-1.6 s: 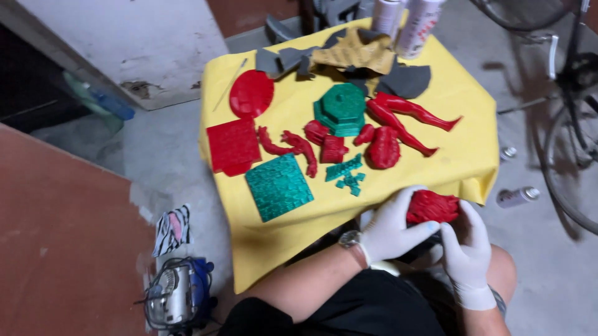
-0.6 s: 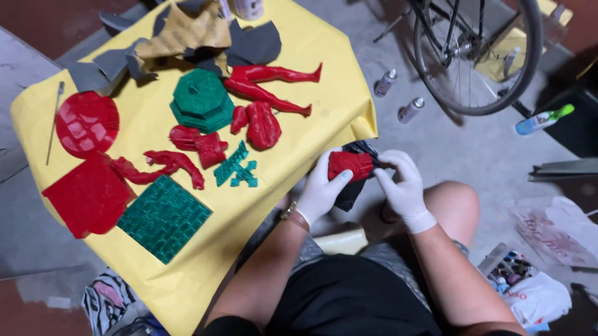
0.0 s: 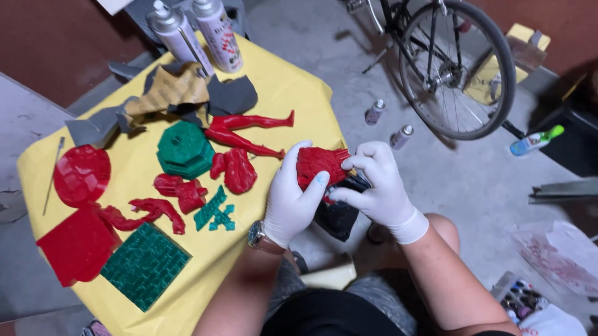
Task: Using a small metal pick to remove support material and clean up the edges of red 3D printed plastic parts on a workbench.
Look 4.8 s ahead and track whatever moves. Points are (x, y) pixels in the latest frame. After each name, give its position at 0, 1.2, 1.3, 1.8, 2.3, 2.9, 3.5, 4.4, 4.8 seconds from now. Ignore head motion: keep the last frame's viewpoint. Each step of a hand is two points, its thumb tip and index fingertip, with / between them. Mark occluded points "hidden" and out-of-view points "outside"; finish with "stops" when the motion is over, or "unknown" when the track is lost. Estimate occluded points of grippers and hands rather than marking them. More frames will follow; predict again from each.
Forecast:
red 3D printed draped figure piece with supports: (322, 166) (331, 168) (330, 171) (303, 189) (300, 196) (322, 209) (322, 214) (326, 220) (332, 223)
left hand: (327, 174)/(310, 143) (323, 162)/(315, 145) (328, 172)/(317, 151) (300, 194)/(288, 166) (294, 190)/(287, 169) (321, 217)/(312, 180) (329, 223)/(315, 186) (338, 235)/(324, 193) (347, 240)/(330, 199)
right hand: (330, 193)/(344, 166) (389, 118)/(369, 152) (386, 126)/(369, 160) (392, 173)/(392, 171) (358, 173)/(363, 177) (346, 208)/(340, 191) (348, 211)/(337, 197) (348, 212)/(343, 204) (360, 202)/(351, 200)

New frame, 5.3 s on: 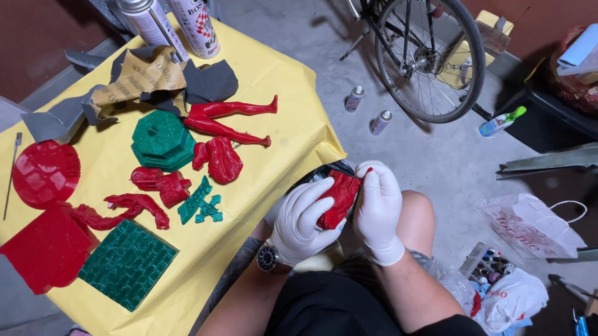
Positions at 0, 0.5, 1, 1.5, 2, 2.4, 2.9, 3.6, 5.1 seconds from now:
red 3D printed draped figure piece with supports: (339, 198) (328, 195) (287, 197) (297, 193) (316, 197) (318, 199) (319, 198) (315, 222) (293, 218)
left hand: (346, 213)/(336, 195) (335, 214)/(317, 186) (277, 198)/(272, 177) (279, 192)/(284, 181) (337, 218)/(304, 184) (335, 213)/(308, 183) (334, 210)/(310, 182) (317, 221)/(312, 197) (277, 208)/(288, 204)
right hand: (372, 171)/(360, 177) (376, 157)/(368, 167) (334, 166)/(335, 168) (339, 168)/(339, 171) (342, 186)/(332, 170) (333, 194)/(336, 174) (338, 187)/(330, 182) (346, 217)/(352, 231) (327, 177)/(333, 173)

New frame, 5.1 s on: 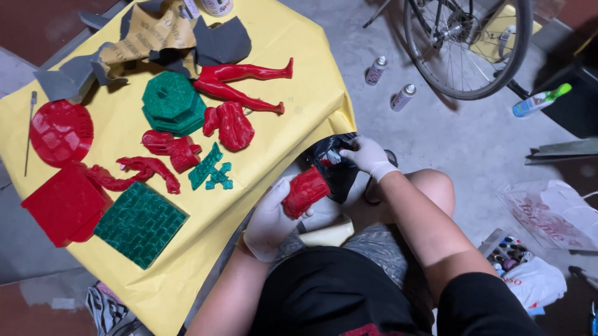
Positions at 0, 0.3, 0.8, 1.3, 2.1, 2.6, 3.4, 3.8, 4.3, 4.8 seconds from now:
red 3D printed draped figure piece with supports: (306, 191) (314, 185) (330, 185) (330, 184) (330, 182) (332, 182) (334, 193) (330, 204) (329, 191) (328, 181)
left hand: (289, 180)/(301, 177) (302, 184)/(306, 174) (340, 197)/(321, 169) (347, 192)/(332, 168) (331, 187)/(325, 168) (336, 185)/(326, 167) (335, 188)/(332, 177) (329, 185)/(333, 191) (334, 194)/(327, 176) (343, 195)/(317, 163)
right hand: (343, 152)/(349, 148) (338, 169)/(337, 163) (351, 177)/(344, 173) (353, 186)/(350, 178) (344, 178)/(340, 175) (358, 172)/(351, 171) (358, 193)/(360, 196) (358, 202)/(359, 212) (359, 188)/(354, 209) (368, 177)/(345, 169)

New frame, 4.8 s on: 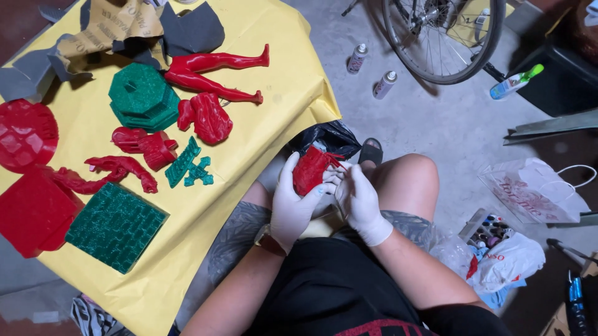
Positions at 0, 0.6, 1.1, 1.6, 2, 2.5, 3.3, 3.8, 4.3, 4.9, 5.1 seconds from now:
red 3D printed draped figure piece with supports: (311, 171) (321, 173) (298, 168) (315, 178) (313, 191) (312, 193) (299, 183) (316, 182) (330, 181) (337, 178) (339, 178)
left hand: (327, 183)/(299, 153) (331, 187)/(305, 155) (310, 182)/(289, 152) (315, 174)/(312, 170) (313, 172)/(316, 178) (314, 176)/(316, 182) (296, 171)/(298, 177) (314, 176)/(314, 170) (338, 183)/(323, 163) (342, 185)/(328, 165) (343, 184)/(328, 165)
right hand: (352, 164)/(328, 158) (334, 169)/(336, 161) (340, 175)/(338, 176) (341, 176)/(347, 161) (325, 176)/(320, 170) (323, 182)/(325, 176) (334, 135)/(336, 133) (331, 166)/(323, 154) (342, 167)/(337, 159) (351, 160)/(344, 161) (352, 162)/(345, 163)

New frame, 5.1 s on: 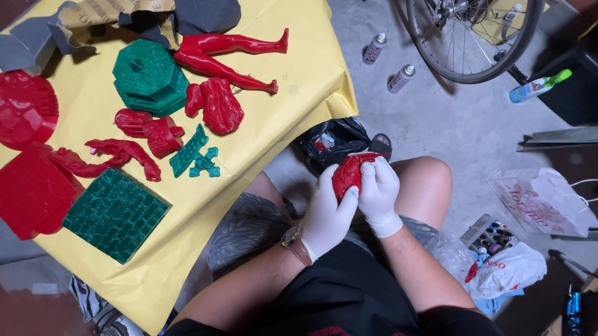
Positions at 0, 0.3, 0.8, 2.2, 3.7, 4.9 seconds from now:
red 3D printed draped figure piece with supports: (349, 177) (341, 173) (344, 170) (344, 171) (348, 189) (349, 191)
left hand: (353, 185)/(338, 163) (346, 177)/(334, 161) (348, 177)/(334, 164) (349, 177)/(335, 165) (362, 181)/(351, 170) (356, 185)/(350, 182)
right hand: (364, 162)/(356, 162) (359, 158)/(351, 162) (355, 160)/(351, 157) (357, 161)/(355, 155) (358, 173)/(356, 167) (359, 168)/(352, 166)

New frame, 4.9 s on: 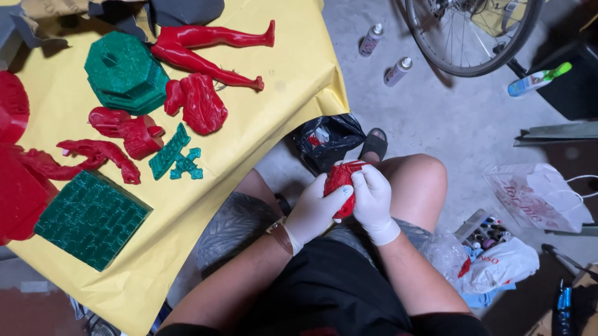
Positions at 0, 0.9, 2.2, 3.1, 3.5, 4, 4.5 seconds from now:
red 3D printed draped figure piece with supports: (340, 190) (325, 183) (290, 189) (315, 184) (335, 196) (326, 196) (333, 226)
left hand: (348, 185)/(342, 181) (340, 183)/(324, 171) (302, 192)/(297, 178) (321, 190)/(321, 160) (324, 190)/(334, 184) (334, 208)/(341, 201) (332, 214)/(327, 218)
right hand: (351, 168)/(344, 165) (344, 180)/(344, 156) (342, 125)/(343, 126) (336, 117)/(336, 118) (363, 177)/(349, 155) (341, 204)/(337, 202) (343, 207)/(341, 212)

